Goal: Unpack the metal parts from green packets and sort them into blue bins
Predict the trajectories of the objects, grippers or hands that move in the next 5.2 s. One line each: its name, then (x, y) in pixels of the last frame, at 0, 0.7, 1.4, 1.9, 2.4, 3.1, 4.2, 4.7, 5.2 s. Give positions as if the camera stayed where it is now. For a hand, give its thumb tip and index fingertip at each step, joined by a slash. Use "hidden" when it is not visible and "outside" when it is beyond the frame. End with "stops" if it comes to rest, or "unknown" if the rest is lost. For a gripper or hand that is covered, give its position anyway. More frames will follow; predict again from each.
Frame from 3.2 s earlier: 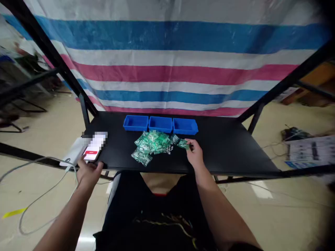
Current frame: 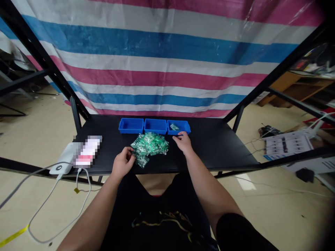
green packet: (163, 145) (181, 123) (176, 128) (176, 128) hidden hidden hidden hidden hidden
green packet: hidden hidden (155, 140) (152, 138) (176, 129) (176, 127) hidden hidden hidden
left hand: (134, 155)/(133, 152) (134, 155)/(134, 152) (135, 155)/(134, 153) (135, 155)/(134, 152) (135, 155)/(134, 153) (136, 156)/(135, 154) (135, 155)/(135, 154) (135, 155)/(135, 154) (142, 165)/(141, 157)
right hand: (172, 136)/(176, 135) (177, 128)/(180, 127) (163, 138)/(165, 133) (152, 139)/(151, 134) (176, 130)/(179, 130) (162, 146)/(159, 141) (179, 138)/(183, 135) (181, 136)/(183, 129) (179, 138)/(179, 137)

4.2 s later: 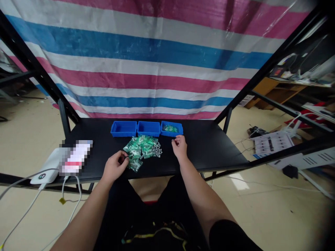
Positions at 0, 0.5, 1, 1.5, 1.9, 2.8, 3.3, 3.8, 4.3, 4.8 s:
green packet: (135, 164) (135, 164) (134, 164) (137, 172) (132, 168) (122, 158) (134, 149) hidden hidden hidden
green packet: hidden hidden hidden hidden hidden hidden hidden (145, 145) (146, 144) (170, 127)
left hand: (128, 159)/(127, 158) (128, 158)/(127, 158) (135, 169)/(134, 160) (133, 177)/(138, 170) (141, 163)/(145, 159) (124, 160)/(119, 157) (138, 149)/(135, 144) (125, 147)/(123, 148) (140, 146)/(139, 145) (132, 153)/(129, 150)
right hand: (173, 140)/(176, 137) (175, 138)/(176, 131) (172, 140)/(172, 138) (173, 140)/(173, 139) (161, 150)/(159, 145) (162, 144)/(163, 144) (151, 144)/(153, 144) (169, 137)/(172, 137) (148, 145)/(149, 144) (170, 129)/(174, 125)

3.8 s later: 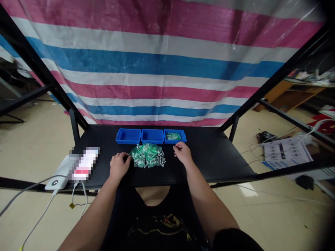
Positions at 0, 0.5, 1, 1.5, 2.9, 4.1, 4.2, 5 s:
green packet: (149, 153) (150, 155) (174, 137) (175, 136) hidden hidden hidden hidden
green packet: hidden hidden hidden (148, 158) (150, 148) (157, 146) (167, 141) (173, 137)
left hand: (130, 156)/(128, 157) (144, 157)/(143, 156) (137, 162)/(133, 159) (143, 157)/(141, 155) (147, 151)/(146, 147) (152, 151)/(151, 145) (152, 152)/(150, 145) (151, 150)/(150, 151)
right hand: (173, 146)/(175, 146) (152, 157)/(153, 154) (174, 138)/(178, 134) (151, 158)/(151, 156) (155, 149)/(154, 143) (163, 146)/(161, 143) (167, 143)/(167, 140) (171, 140)/(170, 135)

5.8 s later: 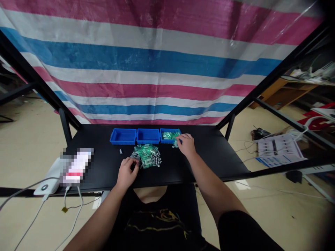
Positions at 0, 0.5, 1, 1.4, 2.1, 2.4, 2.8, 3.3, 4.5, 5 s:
green packet: (176, 143) (171, 150) (180, 139) (174, 135) (171, 137) (171, 136) hidden hidden hidden hidden
green packet: hidden hidden hidden hidden hidden (152, 149) (154, 148) (160, 145) (170, 135) hidden
green packet: hidden hidden hidden hidden hidden hidden hidden (146, 151) (150, 150) (154, 143)
right hand: (179, 139)/(176, 138) (170, 152)/(170, 148) (181, 141)/(178, 137) (178, 137)/(174, 136) (177, 139)/(173, 140) (161, 147)/(159, 144) (155, 151)/(155, 145) (164, 146)/(164, 144) (150, 151)/(148, 147) (158, 143)/(154, 141)

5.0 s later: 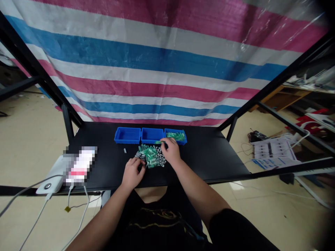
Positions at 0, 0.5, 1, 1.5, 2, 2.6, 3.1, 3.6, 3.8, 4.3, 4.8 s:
green packet: (160, 142) (179, 136) (174, 135) (176, 136) hidden hidden hidden hidden hidden hidden hidden
green packet: hidden hidden (151, 155) (150, 154) (180, 136) (177, 136) (174, 136) (174, 137) (177, 136) hidden hidden
green packet: hidden hidden hidden hidden (152, 161) (152, 161) (152, 161) (152, 161) (152, 161) (151, 159) (178, 136)
left hand: (143, 165)/(145, 165) (144, 165)/(145, 165) (143, 165)/(145, 165) (143, 166)/(145, 165) (143, 165)/(145, 165) (143, 166)/(145, 165) (144, 166)/(145, 166) (143, 166)/(145, 166) (143, 166)/(145, 165) (143, 166)/(145, 165) (148, 171)/(149, 166)
right hand: (164, 143)/(160, 141) (183, 139)/(179, 139) (168, 144)/(167, 139) (152, 155)/(150, 153) (185, 138)/(182, 136) (182, 141)/(179, 140) (180, 140)/(176, 140) (174, 141)/(175, 141) (159, 153)/(160, 146) (155, 161)/(152, 157) (182, 140)/(179, 139)

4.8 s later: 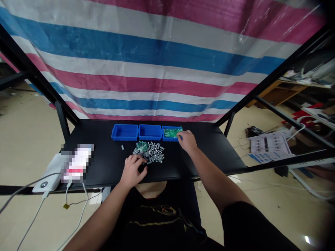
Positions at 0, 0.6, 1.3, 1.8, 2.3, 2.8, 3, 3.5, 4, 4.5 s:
green packet: (142, 146) (142, 146) (153, 143) (175, 132) (172, 133) (169, 133) (172, 132) stops
left hand: (146, 167)/(147, 163) (145, 166)/(145, 162) (144, 164)/(141, 155) (144, 164)/(142, 156) (144, 164)/(142, 156) (144, 164)/(142, 156) (144, 164)/(142, 156) (140, 144)/(141, 136) (142, 146)/(143, 138) (157, 153)/(158, 152)
right hand: (180, 135)/(176, 135) (165, 140)/(164, 137) (154, 142)/(150, 140) (181, 137)/(177, 137) (176, 135)/(174, 134) (170, 137)/(170, 137) (171, 139)/(170, 135) (166, 151)/(164, 146) (165, 147)/(163, 146) (162, 153)/(159, 149)

